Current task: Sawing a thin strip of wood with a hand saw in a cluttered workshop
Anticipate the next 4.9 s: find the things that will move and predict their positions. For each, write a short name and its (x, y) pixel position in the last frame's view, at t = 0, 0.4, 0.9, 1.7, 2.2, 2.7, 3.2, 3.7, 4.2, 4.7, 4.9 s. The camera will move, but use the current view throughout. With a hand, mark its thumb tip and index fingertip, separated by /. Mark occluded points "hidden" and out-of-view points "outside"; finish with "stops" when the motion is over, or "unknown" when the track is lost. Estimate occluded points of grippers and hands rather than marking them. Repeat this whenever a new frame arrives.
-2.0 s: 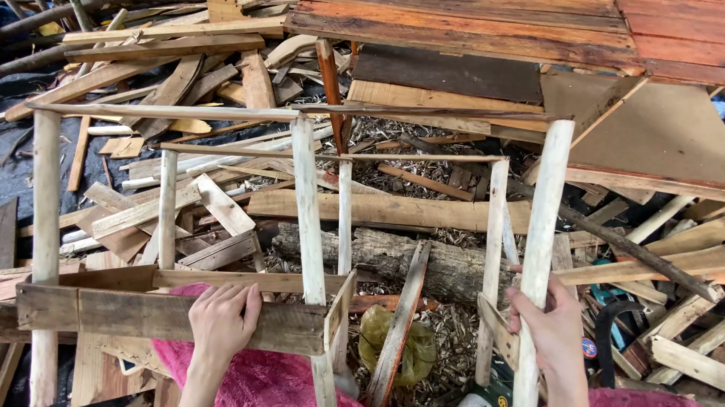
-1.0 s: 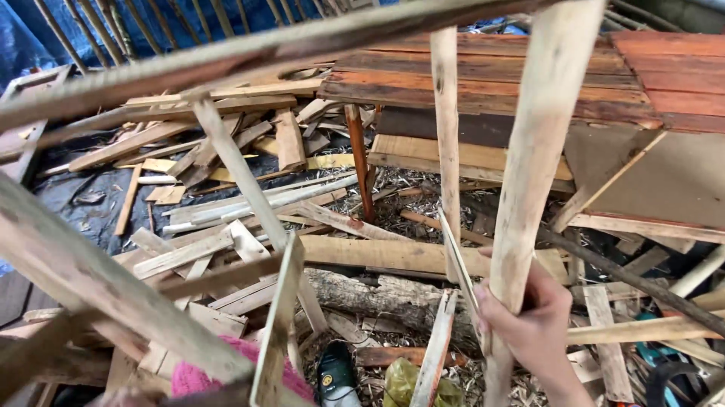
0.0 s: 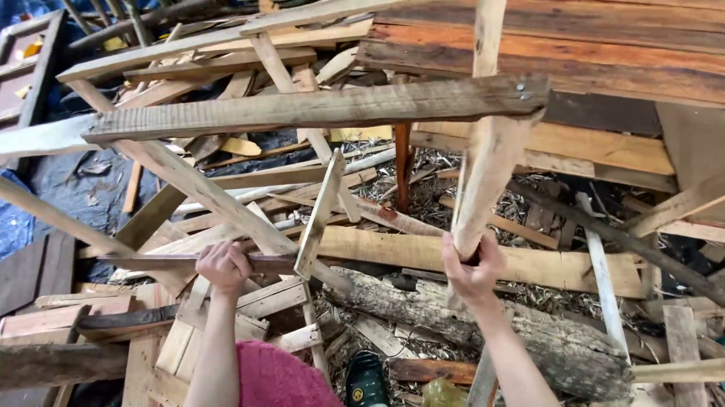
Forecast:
pale wooden frame: (204, 192) (237, 205) (228, 197) (226, 197) (223, 199) (238, 205) (239, 201) (240, 202) (241, 206) (240, 198) (237, 190)
reddish-orange wooden plank: (484, 379) (484, 379) (460, 394) (459, 393) (462, 394) (462, 384) (463, 385) (449, 404) (452, 380) stops
left hand: (233, 246)/(241, 258) (252, 245)/(254, 259) (246, 243)/(250, 250) (277, 231)/(270, 222) (300, 241)/(265, 224) (309, 250)/(268, 223) (317, 250)/(270, 221) (314, 248)/(269, 220) (307, 250)/(269, 222) (305, 238)/(280, 225) (301, 233)/(283, 231)
right hand: (445, 236)/(459, 236) (449, 243)/(459, 235) (460, 311)/(492, 299) (453, 361)/(483, 324) (463, 347)/(490, 315) (451, 306)/(470, 282) (454, 296)/(477, 289) (460, 308)/(483, 290) (435, 364)/(460, 388) (450, 370)/(456, 362) (454, 372)/(455, 357)

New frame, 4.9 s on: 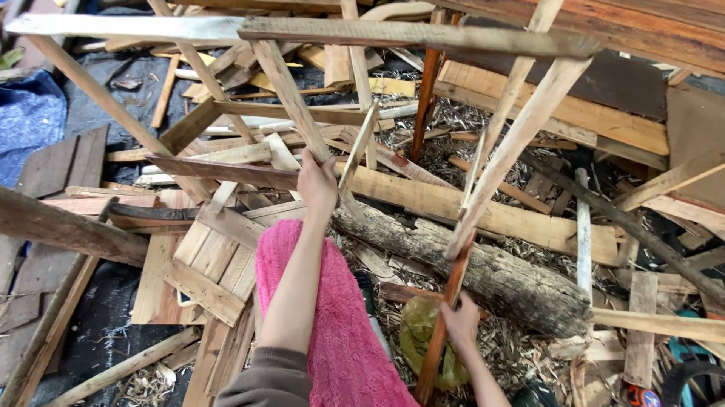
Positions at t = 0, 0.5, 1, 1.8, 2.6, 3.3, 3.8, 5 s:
pale wooden frame: (291, 99) (291, 98) (309, 136) stops
reddish-orange wooden plank: (444, 317) (523, 274) (537, 285) (651, 309) (550, 258) (579, 217) (560, 222) (584, 221)
black hooked machete: (675, 382) (675, 382) (675, 382) (675, 382) (675, 382) outside outside outside
left hand: (331, 159)/(316, 155) (334, 159)/(312, 152) (429, 256)/(426, 246) (476, 304)/(484, 294) (507, 242)/(512, 235) (574, 184)/(572, 174) (555, 190)/(555, 182) (579, 198)/(577, 188)
right hand: (443, 308)/(445, 296) (508, 270)/(515, 268) (531, 292)/(538, 271) (607, 321)/(655, 311) (633, 347)/(652, 320) outside outside outside

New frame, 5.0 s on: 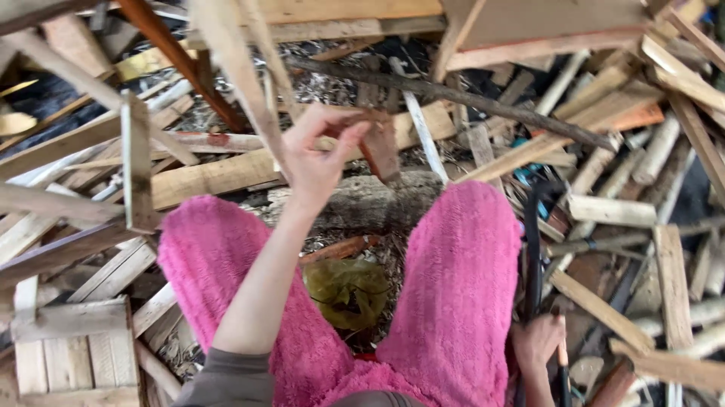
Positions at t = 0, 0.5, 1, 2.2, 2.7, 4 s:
reddish-orange wooden plank: (379, 147) (384, 159) (404, 160) (433, 143) (429, 143) (422, 134)
black hooked machete: (532, 277) (536, 250) (545, 192) (478, 220) stops
left hand: (365, 127)/(358, 117) (386, 127)/(376, 113) (413, 123)/(405, 118) (437, 129)/(416, 138) (431, 129)/(409, 139) (423, 121)/(405, 132)

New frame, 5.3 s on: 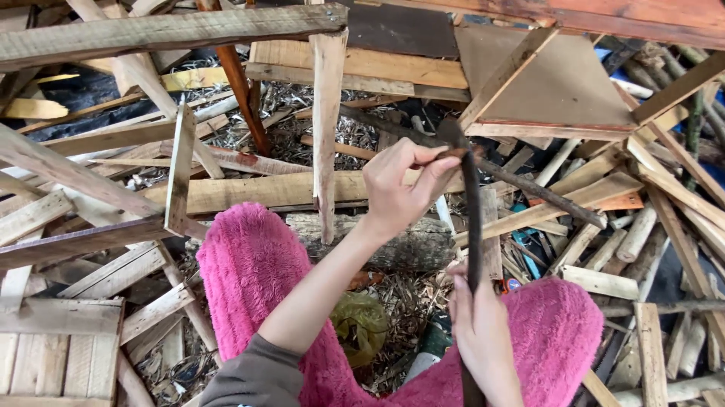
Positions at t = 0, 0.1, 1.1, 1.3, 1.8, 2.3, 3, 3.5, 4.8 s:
reddish-orange wooden plank: (453, 164) (445, 169) (465, 185) (583, 109) (587, 98) (546, 111) (460, 166) (419, 133) (407, 161)
black hooked machete: (473, 243) (471, 237) (481, 242) (548, 225) (540, 226) (504, 232) (465, 251) (429, 270) (422, 264)
left hand: (452, 162)/(432, 164) (445, 163)/(429, 163) (379, 179)/(386, 169) (376, 186)/(383, 176) (372, 198)/(379, 189) (369, 191)/(377, 183) (369, 189)/(372, 171) (371, 187)/(371, 171) (384, 192)/(380, 180)
right hand: (462, 281)/(449, 270) (457, 283)/(449, 275) (469, 272)/(466, 270) (515, 268)/(507, 262) (509, 267)/(508, 255) (488, 262)/(489, 249) (453, 269)/(454, 272) (423, 284)/(426, 289) (419, 275)/(415, 284)

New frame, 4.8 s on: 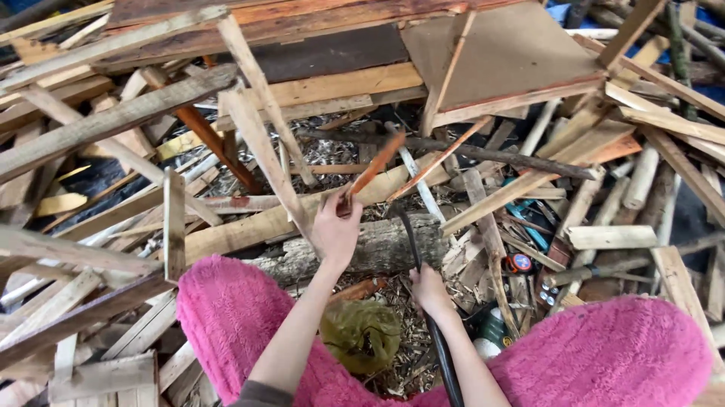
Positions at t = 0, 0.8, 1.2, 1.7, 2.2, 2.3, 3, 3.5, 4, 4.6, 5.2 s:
reddish-orange wooden plank: (374, 167) (371, 184) (360, 188) (367, 183) (368, 179) (372, 179) (367, 183) (370, 177) (369, 189) (360, 182) (345, 178)
black hooked machete: (417, 262) (411, 243) (392, 241) (401, 241) (424, 226) (405, 240) (413, 246) (407, 241) (405, 250) (400, 244) (398, 259)
left hand: (358, 200)/(352, 190) (345, 145)/(342, 133) (344, 154)/(341, 142) (354, 165)/(344, 150) (364, 167)/(359, 155) (368, 167)/(364, 157) (371, 167)/(366, 158) (372, 172)/(368, 161) (372, 174)/(364, 168) (367, 169)/(359, 165) (349, 168)/(341, 153)
right hand: (415, 273)/(414, 283) (405, 258)/(402, 264) (392, 257)/(393, 260) (401, 257)/(401, 253) (418, 259)/(421, 260) (411, 262)/(420, 268) (412, 263)/(407, 270) (407, 265)/(405, 278) (403, 265)/(400, 280) (398, 263)/(403, 276) (396, 280)/(398, 277)

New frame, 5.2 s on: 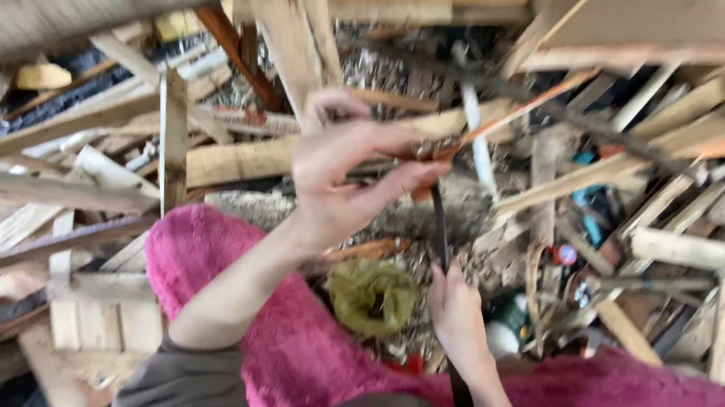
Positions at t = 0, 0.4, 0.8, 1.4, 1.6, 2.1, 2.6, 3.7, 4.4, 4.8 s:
reddish-orange wooden plank: (428, 170) (442, 161) (431, 183) (440, 180) (439, 188) (440, 183) (439, 172) (425, 171) (422, 169) (421, 167)
black hooked machete: (442, 246) (441, 241) (436, 237) (471, 230) (444, 232) (450, 232) (444, 222) (436, 229) (439, 226) (461, 211)
left hand: (437, 155)/(433, 132) (450, 168)/(443, 150) (452, 162)/(441, 148) (461, 155)/(449, 142) (461, 168)/(451, 157) (443, 163)/(437, 151) (446, 155)/(435, 146) (433, 149)/(420, 144) (426, 146)/(411, 139) (424, 141)/(409, 135)
right hand: (435, 271)/(436, 266) (434, 268)/(440, 263) (432, 254)/(422, 265) (457, 252)/(449, 259) (446, 250)/(442, 256) (444, 244)/(437, 257) (442, 233)/(439, 251) (436, 245)/(436, 259) (433, 242)/(436, 251) (445, 229)/(443, 240)

